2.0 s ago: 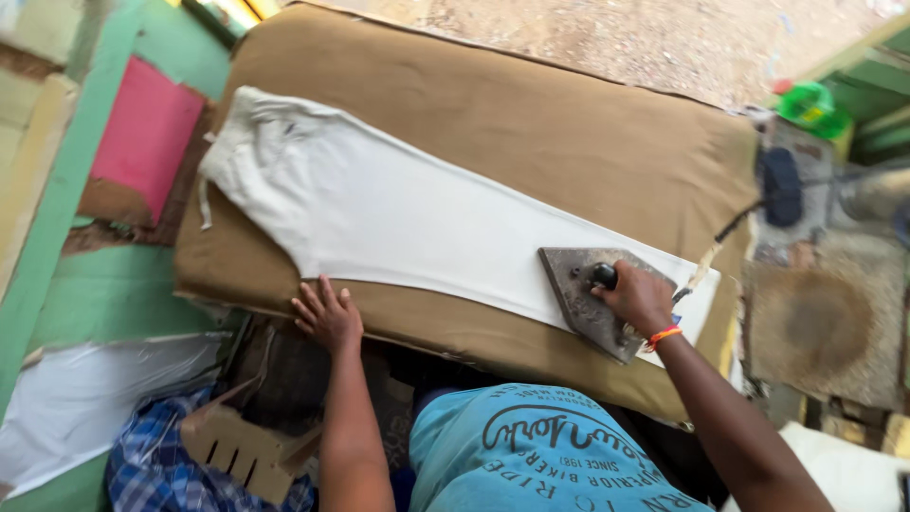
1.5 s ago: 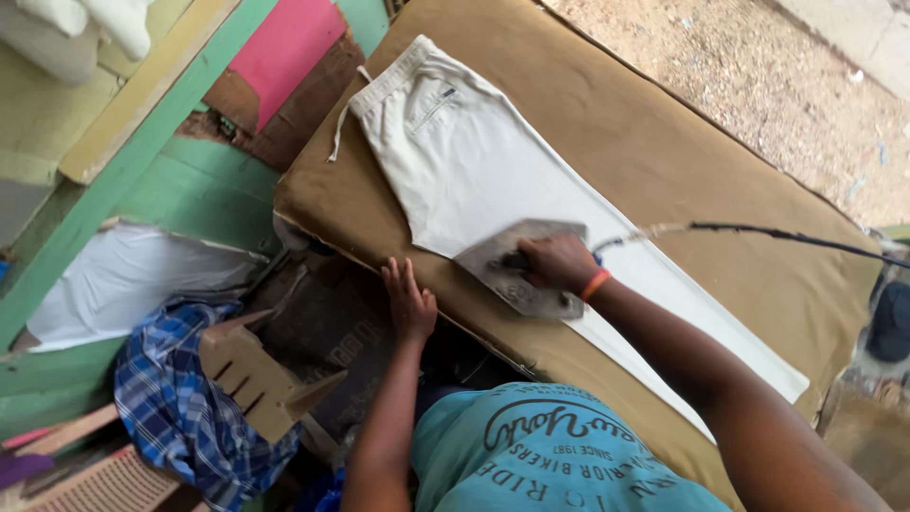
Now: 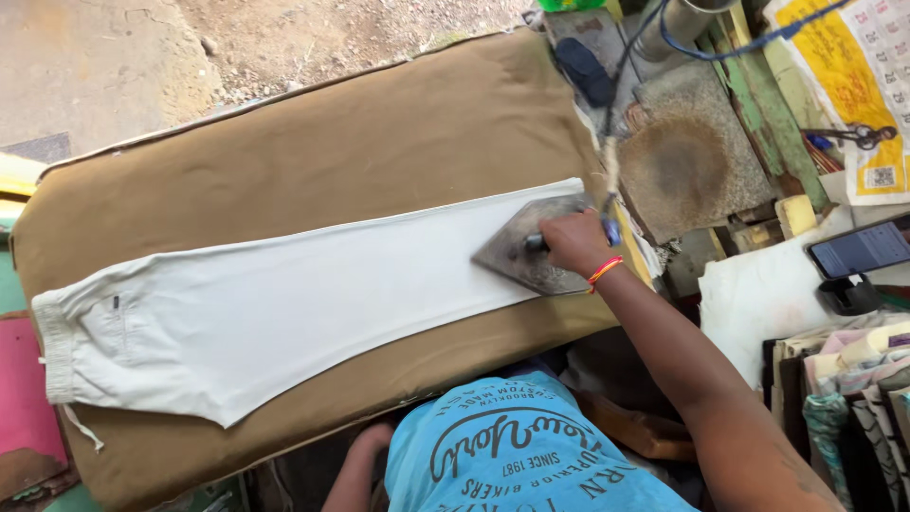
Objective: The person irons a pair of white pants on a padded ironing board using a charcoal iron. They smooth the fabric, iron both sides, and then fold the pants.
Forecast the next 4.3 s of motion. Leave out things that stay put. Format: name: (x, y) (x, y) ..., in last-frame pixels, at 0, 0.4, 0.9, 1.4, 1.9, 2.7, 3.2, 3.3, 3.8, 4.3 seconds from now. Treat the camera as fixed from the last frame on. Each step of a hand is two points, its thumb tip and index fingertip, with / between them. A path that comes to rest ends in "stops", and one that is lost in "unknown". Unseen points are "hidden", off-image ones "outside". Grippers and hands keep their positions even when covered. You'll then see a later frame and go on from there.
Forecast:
heavy metal iron with black handle: (540, 245) (573, 231) (577, 236) (612, 232) (678, 194) hidden hidden hidden (674, 184) (674, 184)
white drawstring pants: (306, 299) (306, 299) (306, 299) (306, 299) (306, 299) (348, 275) (334, 240) (289, 215) (304, 283) (311, 286)
left hand: (416, 434)/(410, 411) (454, 424)/(452, 405) (476, 406)/(470, 406) (424, 419)/(421, 436) (328, 433)/(320, 437) (159, 307)/(153, 292) (23, 237)/(30, 228) outside (152, 409)/(156, 394) (323, 303)/(295, 279)
right hand: (556, 250)/(552, 238) (575, 212)/(569, 180) (576, 218)/(563, 196) (610, 217)/(598, 188) (683, 178)/(677, 153) (566, 223)/(572, 216) (589, 233)/(590, 229) (581, 217)/(580, 214) (580, 225)/(571, 221) (416, 257)/(421, 223)

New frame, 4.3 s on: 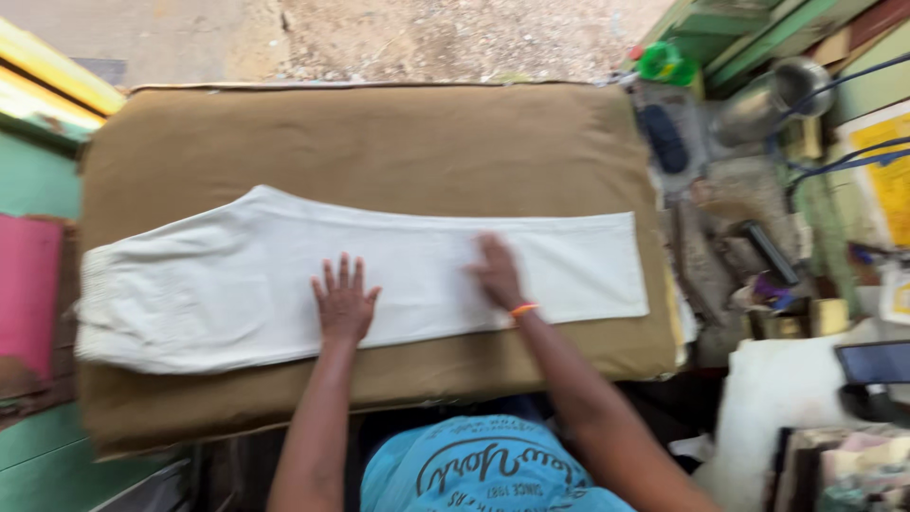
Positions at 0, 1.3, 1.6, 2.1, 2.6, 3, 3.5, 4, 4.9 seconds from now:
heavy metal iron with black handle: (732, 270) (732, 270) (732, 270) (732, 270) (732, 270) (728, 233) (577, 277) (321, 300) (182, 346)
left hand: (377, 290)/(355, 261) (464, 285)/(442, 257) (466, 286)/(444, 257) (465, 281)/(445, 252) (466, 286)/(444, 255) (485, 324)/(464, 306) (436, 295)/(425, 272) (201, 320)/(168, 301) (319, 431)/(318, 435)
right hand: (473, 265)/(484, 234) (566, 193)/(567, 200) (634, 63)/(645, 44) (526, 250)/(519, 215) (626, 223)/(648, 186) (725, 230)/(750, 227) (582, 278)/(589, 262) (320, 308)/(320, 288) (213, 331)/(207, 318)

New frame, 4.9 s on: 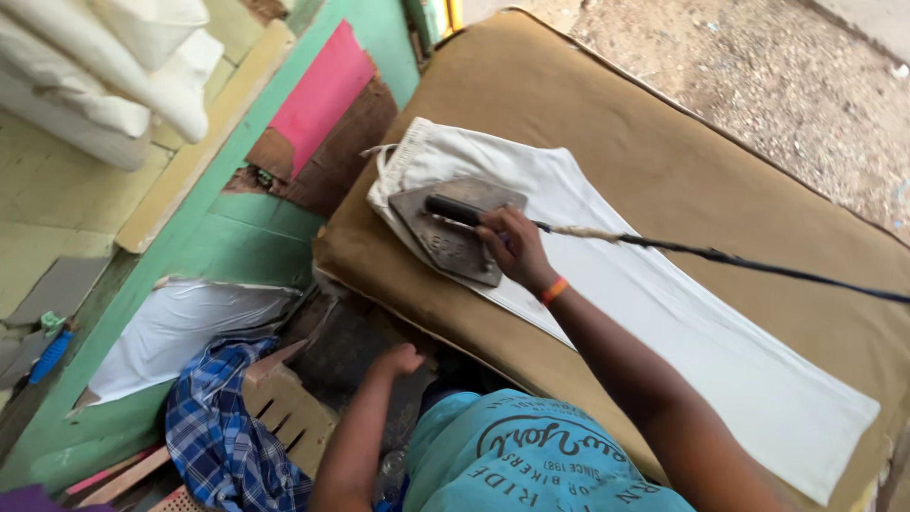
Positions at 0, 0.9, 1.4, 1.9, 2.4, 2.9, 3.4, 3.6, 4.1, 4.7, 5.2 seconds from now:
heavy metal iron with black handle: (458, 225) (528, 224) (528, 224) (528, 224) (528, 224) (525, 236) (528, 257) (618, 316) (714, 366) (603, 221) (600, 200)
white drawstring pants: (604, 277) (591, 280) (609, 290) (587, 276) (596, 284) (642, 278) stops
left hand: (426, 354)/(416, 354) (553, 439)/(539, 429) (541, 429)/(518, 420) (540, 421)/(527, 406) (521, 412)/(513, 402) (452, 382)/(443, 377) (406, 383)/(401, 382) (354, 305)/(353, 307) (549, 145)/(538, 138) (573, 142)/(571, 139) (447, 239)/(449, 235)
right hand: (484, 234)/(488, 220) (840, 446)/(841, 452) (850, 457)/(852, 460) (838, 450)/(843, 455) (879, 458)/(878, 452) (544, 266)/(539, 246) (532, 254)/(520, 234) (624, 322)/(622, 300) (714, 372)/(726, 373) (602, 223)/(611, 209) (603, 196)/(615, 183)

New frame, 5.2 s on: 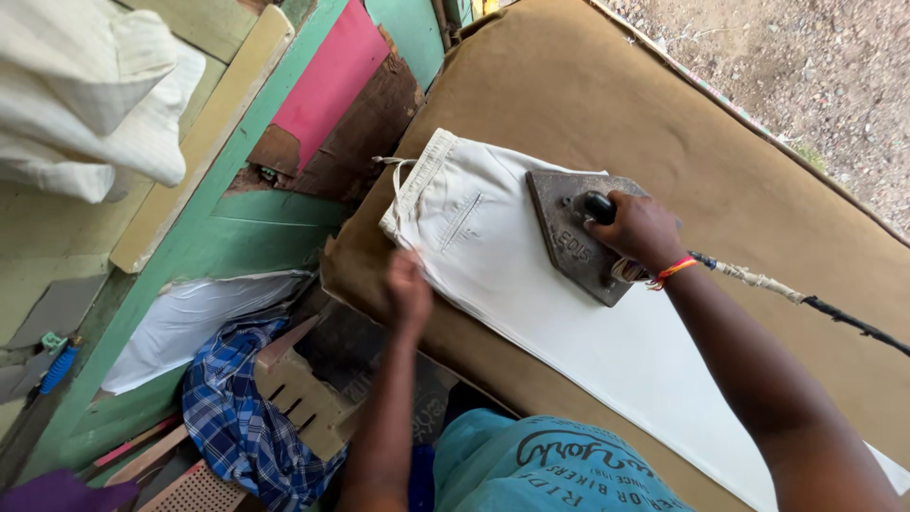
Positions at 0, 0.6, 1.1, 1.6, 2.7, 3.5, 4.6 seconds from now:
heavy metal iron with black handle: (590, 228) (587, 236) (562, 222) (606, 292) (681, 394) (752, 418) (497, 290)
left hand: (418, 257)/(423, 252) (514, 356)/(505, 354) (561, 212)/(580, 203) (620, 303)/(629, 293) (692, 409)/(705, 403) (582, 495)/(593, 487) (417, 443)/(414, 439)
right hand: (590, 229)/(607, 213) (601, 335)/(610, 335) (695, 385)/(741, 377) (696, 385)/(743, 378) (765, 475)/(805, 461) (781, 431)/(789, 422) (499, 289)/(498, 276)

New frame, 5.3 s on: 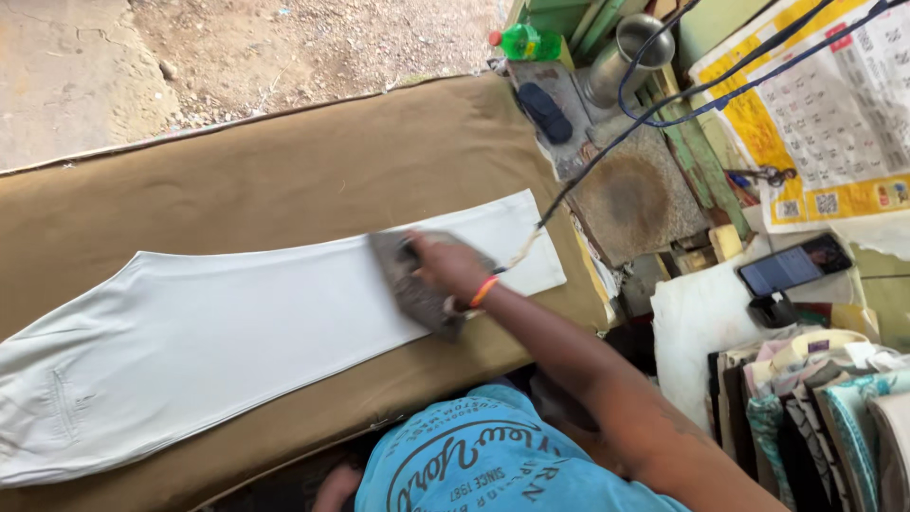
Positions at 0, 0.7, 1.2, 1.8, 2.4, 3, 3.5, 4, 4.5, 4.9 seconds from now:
heavy metal iron with black handle: (427, 279) (522, 241) (524, 236) (531, 256) (487, 301) (327, 354) (197, 403) (309, 354) (504, 264) (492, 242)
left hand: (379, 463)/(372, 455) (397, 457)/(395, 450) (402, 450)/(399, 446) (351, 401)/(363, 409) (312, 427)/(329, 432) (336, 418)/(348, 422) outside (329, 457)/(339, 473) (275, 420)/(289, 426) (276, 421)/(289, 431)
right hand: (416, 276)/(411, 231) (521, 211)/(536, 193) (518, 213)/(524, 191) (533, 250)/(539, 222) (499, 309)/(492, 295) (324, 362)/(323, 344) (174, 423)/(179, 396) (275, 373)/(295, 352) (505, 273)/(516, 253) (497, 245)/(498, 226)

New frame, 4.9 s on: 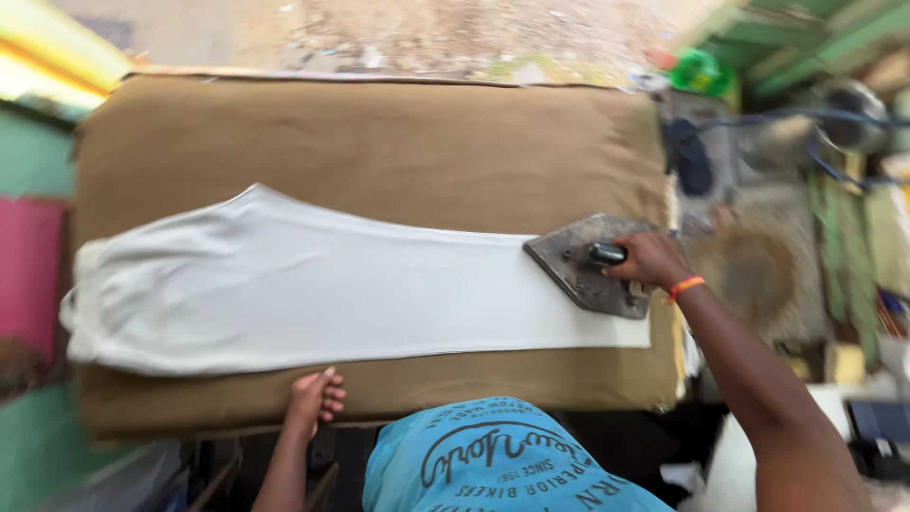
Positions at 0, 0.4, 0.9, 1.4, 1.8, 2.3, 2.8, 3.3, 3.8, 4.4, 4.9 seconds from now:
heavy metal iron with black handle: (597, 265) (454, 265) (258, 262) (393, 298) (573, 295) (677, 292) (736, 281) hidden hidden hidden hidden
white drawstring pants: (355, 287) (355, 287) (355, 287) (355, 287) (355, 287) (355, 287) (355, 287) (382, 269) (284, 276) (311, 259) (314, 278)
left hand: (332, 368)/(340, 380) (341, 362)/(350, 373) (331, 361)/(342, 371) (339, 389)/(348, 398) (381, 464)/(371, 470) (444, 428)/(433, 423) (327, 388)/(324, 387) (347, 358)/(344, 338) (169, 297)/(153, 293) (117, 275)/(110, 254) (196, 311)/(192, 320)
right hand: (603, 272)/(610, 250) (444, 273)/(454, 250) (249, 258)/(225, 217) (386, 282)/(378, 240) (577, 282)/(580, 242) (687, 275)/(699, 234) (676, 282)/(681, 275) (582, 266)/(599, 264) (355, 299)/(365, 284) (451, 301)/(462, 299) (462, 288)/(475, 284)

